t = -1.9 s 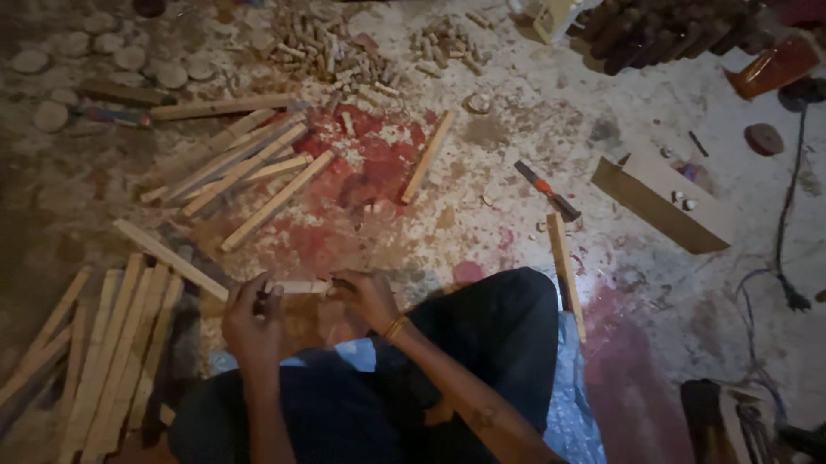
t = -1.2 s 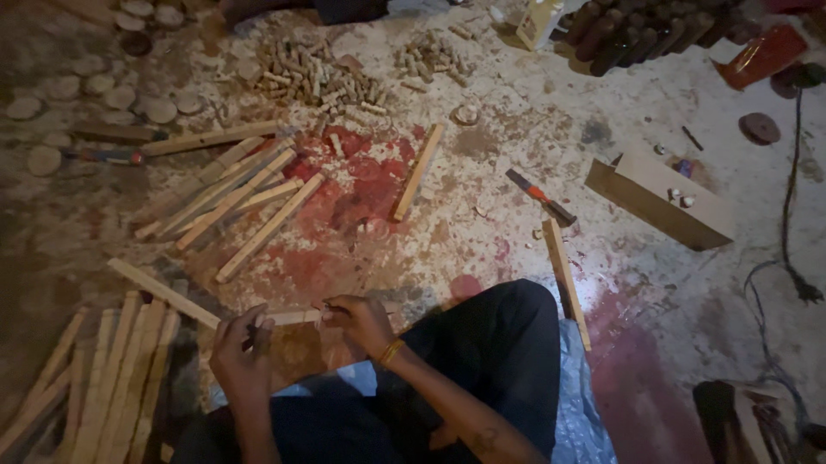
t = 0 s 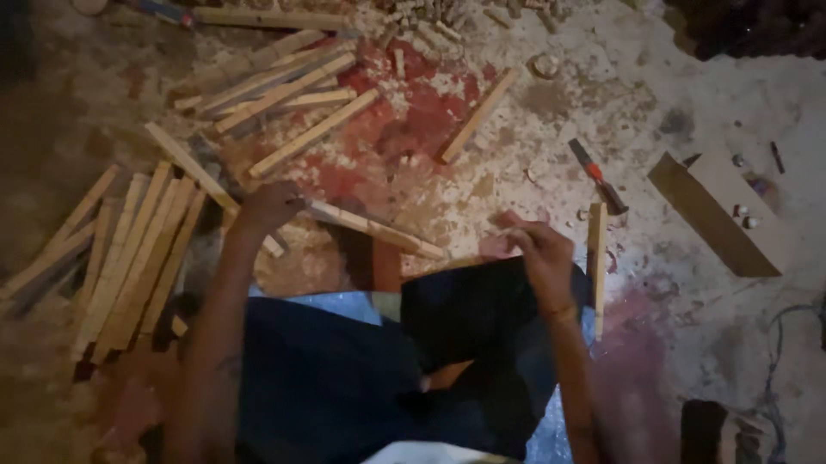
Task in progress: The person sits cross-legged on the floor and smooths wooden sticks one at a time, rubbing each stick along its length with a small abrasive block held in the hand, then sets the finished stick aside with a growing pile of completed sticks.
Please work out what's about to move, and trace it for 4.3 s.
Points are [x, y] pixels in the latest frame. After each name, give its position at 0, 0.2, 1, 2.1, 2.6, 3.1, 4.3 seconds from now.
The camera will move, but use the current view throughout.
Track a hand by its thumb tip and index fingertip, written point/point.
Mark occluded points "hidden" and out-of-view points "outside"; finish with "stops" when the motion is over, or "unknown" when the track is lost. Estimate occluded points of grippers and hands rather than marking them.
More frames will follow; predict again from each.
wooden stick: [372, 228] [368, 234] [372, 229] [387, 236] [385, 238] [380, 239] [387, 240]
small reddish sandpaper piece: [507, 223] [514, 223] [484, 236] [423, 246] [413, 236] [449, 247] [412, 245]
left hand: [310, 203]/[303, 197] [306, 212]/[300, 205] [310, 202]/[307, 195] [341, 214]/[336, 198] [337, 219]/[329, 202] [334, 223]/[327, 207] [345, 223]/[336, 208]
right hand: [514, 232]/[509, 231] [522, 234]/[519, 230] [491, 244]/[487, 239] [439, 250]/[434, 248] [423, 257]/[429, 241] [479, 257]/[473, 241] [406, 249]/[425, 220]

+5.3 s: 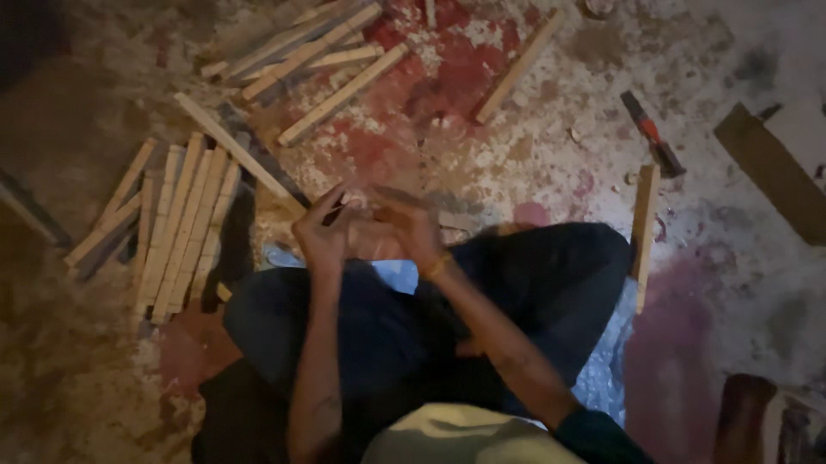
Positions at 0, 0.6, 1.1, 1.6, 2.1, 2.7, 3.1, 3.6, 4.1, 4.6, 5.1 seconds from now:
wooden stick: [408, 211] [395, 207] [406, 212] [402, 205] [377, 197] [367, 196] [329, 189] [374, 194] [392, 189] [402, 207] [412, 238]
small reddish sandpaper piece: [365, 206] [449, 228] [348, 198] [353, 192] [387, 201] [404, 206] [348, 193] [427, 212] [417, 195] [430, 202] [425, 226]
left hand: [348, 204]/[339, 182] [347, 197]/[333, 169] [337, 197]/[334, 178] [343, 193]/[334, 175] [317, 190]/[309, 182] [312, 181]/[312, 168] [285, 184]/[286, 174] [326, 182]/[323, 163] [357, 185]/[352, 172] [367, 192]/[357, 183] [398, 257]/[380, 253]
right hand: [393, 219]/[381, 198] [450, 223]/[442, 214] [355, 207]/[346, 184] [356, 204]/[348, 173] [392, 217]/[383, 191] [400, 212]/[394, 196] [348, 200]/[337, 173] [435, 219]/[429, 203] [421, 204]/[424, 180] [435, 185]/[424, 195] [421, 215]/[422, 205]

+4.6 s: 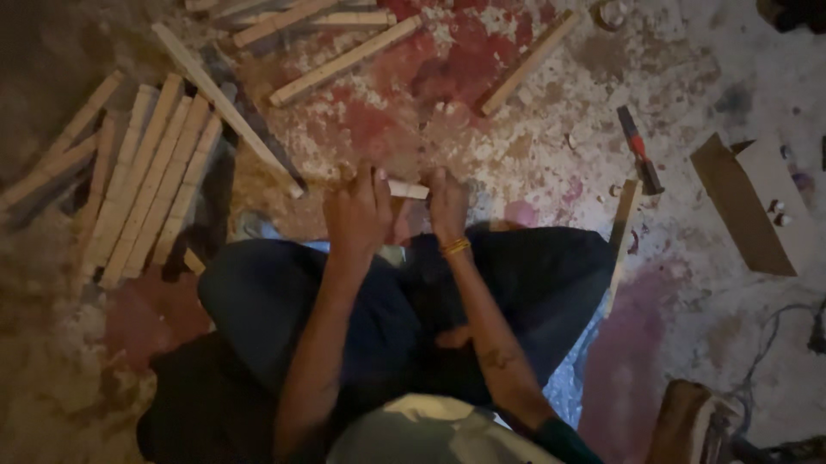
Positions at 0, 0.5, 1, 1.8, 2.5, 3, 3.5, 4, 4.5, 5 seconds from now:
wooden stick: [408, 191] [409, 224] [459, 212] [470, 215] [479, 210] [470, 219] [479, 207] [475, 236] [461, 196] [448, 216]
small reddish sandpaper piece: [432, 189] [423, 214] [454, 217] [474, 196] [484, 188] [476, 182] [477, 208] [507, 167] [463, 189] [441, 233]
left hand: [381, 170]/[369, 159] [394, 242]/[375, 236] [449, 275]/[436, 268] [442, 264]/[444, 276] [443, 269]/[444, 281] [431, 280]/[439, 304] [456, 265]/[437, 257] [439, 314]/[426, 316] [438, 259]/[440, 279] [428, 252]/[436, 274]
right hand: [442, 173]/[426, 181] [420, 201]/[422, 191] [457, 200]/[444, 199] [480, 162]/[484, 180] [493, 158]/[495, 178] [491, 155]/[491, 175] [483, 175]/[481, 193] [523, 130]/[515, 137] [465, 150]/[460, 156] [425, 226]/[419, 239]

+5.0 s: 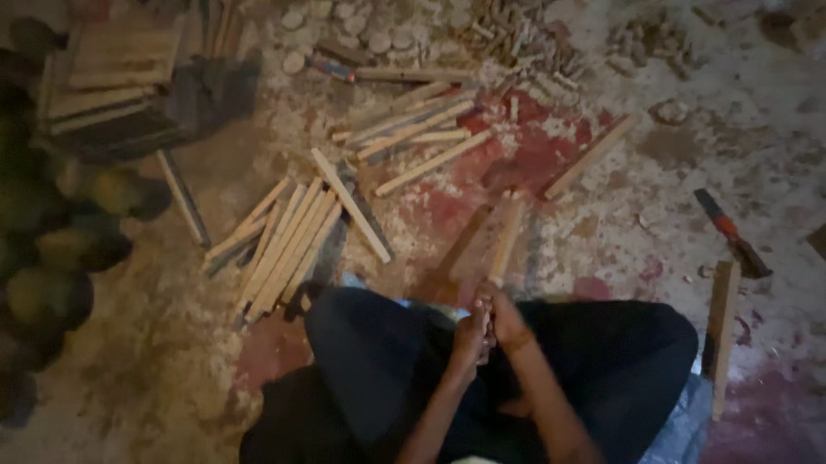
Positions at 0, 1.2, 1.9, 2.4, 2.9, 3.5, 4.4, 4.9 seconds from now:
wooden stick: [498, 271] [526, 294] [522, 327] [512, 302] [515, 306] [511, 266] [515, 270] [525, 290]
small reddish sandpaper piece: [492, 285] [554, 247] [539, 272] [534, 251] [528, 254] [506, 270] [500, 288] [518, 292]
left hand: [480, 303]/[490, 325] [482, 346]/[479, 352] [486, 374]/[496, 397] [483, 361]/[479, 369] [483, 357]/[491, 377] [493, 328]/[481, 321] [489, 323]/[478, 328] [486, 341]/[498, 355]
right hand: [477, 278]/[471, 289] [565, 215]/[553, 209] [537, 250]/[540, 262] [537, 221]/[524, 215] [527, 228]/[515, 225] [495, 259]/[489, 264] [487, 274]/[483, 273] [516, 268]/[519, 272]

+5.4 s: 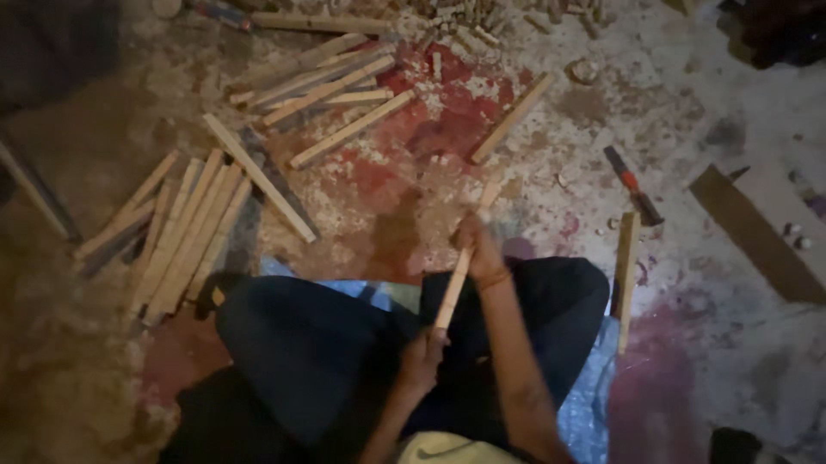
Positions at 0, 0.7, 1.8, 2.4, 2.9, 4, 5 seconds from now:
wooden stick: [463, 264] [429, 254] [454, 275] [444, 261] [413, 244] [392, 236] [395, 242]
small reddish sandpaper piece: [469, 235] [429, 279] [425, 270] [440, 258] [475, 237] [503, 218] [442, 237]
left hand: [441, 328]/[446, 340] [431, 325]/[437, 340] [408, 282]/[401, 269] [382, 272]/[378, 264] [355, 257]/[353, 256] [377, 256]/[359, 251] [377, 264]/[364, 253]
right hand: [469, 208]/[464, 207] [427, 265]/[427, 263] [427, 273]/[427, 266] [444, 257]/[446, 251] [472, 235]/[477, 234] [514, 200]/[495, 191] [429, 246]/[444, 219]

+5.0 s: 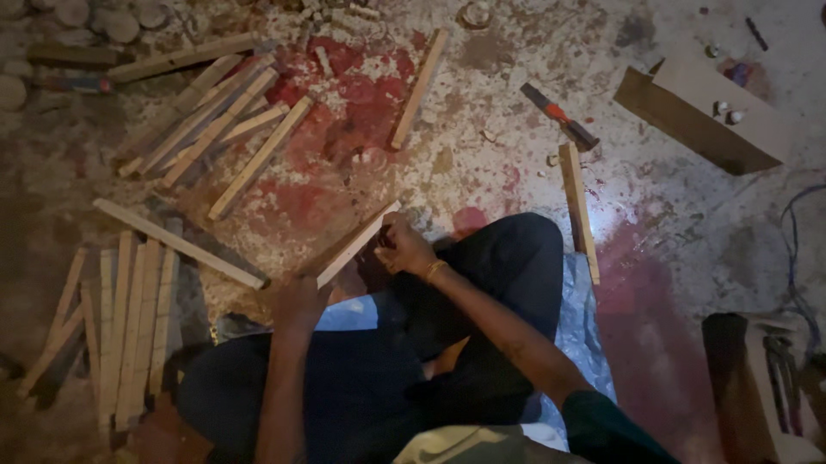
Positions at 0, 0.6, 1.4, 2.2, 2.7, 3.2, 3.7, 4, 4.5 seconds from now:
small reddish sandpaper piece: [386, 236] [389, 229] [345, 260] [392, 218] [350, 252] [337, 262] [392, 224] [326, 271] [351, 241]
left hand: [332, 285]/[316, 278] [329, 288]/[318, 275] [332, 284]/[324, 277] [334, 287]/[320, 288] [329, 286]/[321, 288] [328, 284]/[326, 277] [310, 277]/[311, 279] [306, 278]/[308, 283] [305, 272]/[307, 273]
right hand: [375, 250]/[382, 217] [385, 226]/[384, 223] [354, 266]/[344, 242] [386, 237]/[386, 217] [350, 265]/[347, 238] [345, 285]/[330, 253] [387, 232]/[379, 225] [334, 299]/[322, 269] [347, 255]/[339, 240]

